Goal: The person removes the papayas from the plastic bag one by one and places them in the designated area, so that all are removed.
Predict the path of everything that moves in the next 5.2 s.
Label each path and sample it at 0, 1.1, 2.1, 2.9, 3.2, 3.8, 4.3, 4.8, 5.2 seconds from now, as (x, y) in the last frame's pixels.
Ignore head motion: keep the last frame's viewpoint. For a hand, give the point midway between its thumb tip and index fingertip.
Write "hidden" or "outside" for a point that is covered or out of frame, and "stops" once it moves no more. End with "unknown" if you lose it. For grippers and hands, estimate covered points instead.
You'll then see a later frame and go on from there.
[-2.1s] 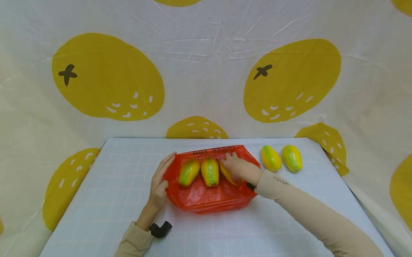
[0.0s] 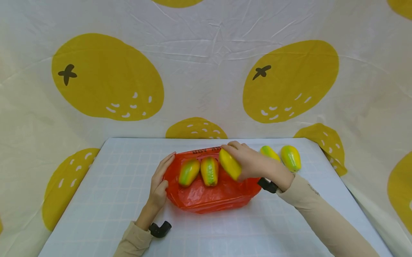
yellow-green papaya: (230, 163) (264, 153) (303, 140) (317, 140) (318, 142) (312, 152) (312, 156) (310, 158) (308, 157)
right hand: (228, 164) (265, 154) (307, 141) (320, 140) (320, 142) (315, 151) (314, 155) stops

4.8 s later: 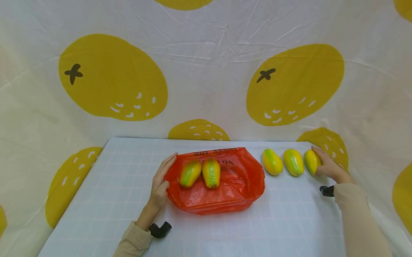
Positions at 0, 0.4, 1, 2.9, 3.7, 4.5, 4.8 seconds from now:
right hand: (316, 160) (315, 159) (314, 160) (314, 159) (315, 156) (317, 136) (312, 131)

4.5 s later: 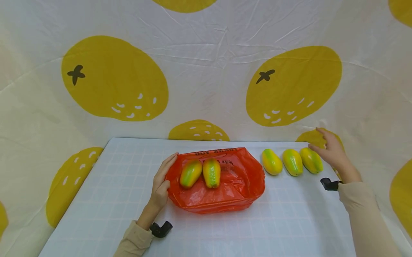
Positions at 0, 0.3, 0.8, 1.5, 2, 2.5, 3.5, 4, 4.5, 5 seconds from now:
right hand: (315, 136) (311, 131) (294, 128) (259, 132) (235, 143) (216, 159) (208, 171) (207, 176) stops

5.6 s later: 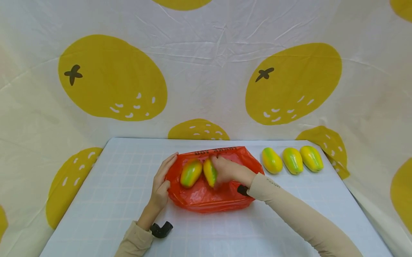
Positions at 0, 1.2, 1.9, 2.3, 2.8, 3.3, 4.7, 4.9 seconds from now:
yellow-green papaya: (211, 173) (218, 165) (227, 160) (235, 160) (253, 162) (271, 164) (294, 183) (293, 187)
right hand: (210, 174) (216, 165) (227, 160) (237, 160) (256, 161) (276, 164) (298, 184) (296, 187)

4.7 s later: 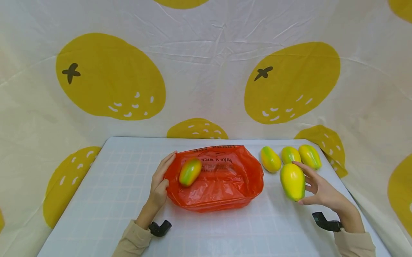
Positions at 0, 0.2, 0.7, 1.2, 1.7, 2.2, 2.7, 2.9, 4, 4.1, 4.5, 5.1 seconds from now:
yellow-green papaya: (292, 182) (291, 185) (287, 193) (285, 195) stops
right hand: (297, 182) (294, 186) (290, 192) (288, 194) (286, 195) stops

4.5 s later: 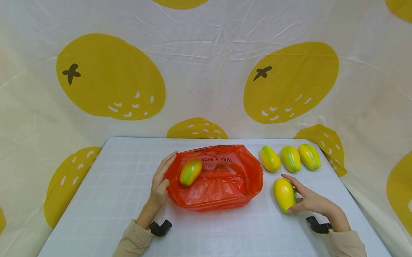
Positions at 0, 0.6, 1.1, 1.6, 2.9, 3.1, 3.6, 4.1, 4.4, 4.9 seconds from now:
right hand: (285, 193) (284, 192) (284, 192) (284, 192) (286, 174) (287, 171) (283, 165) (273, 158) (263, 154) (243, 149)

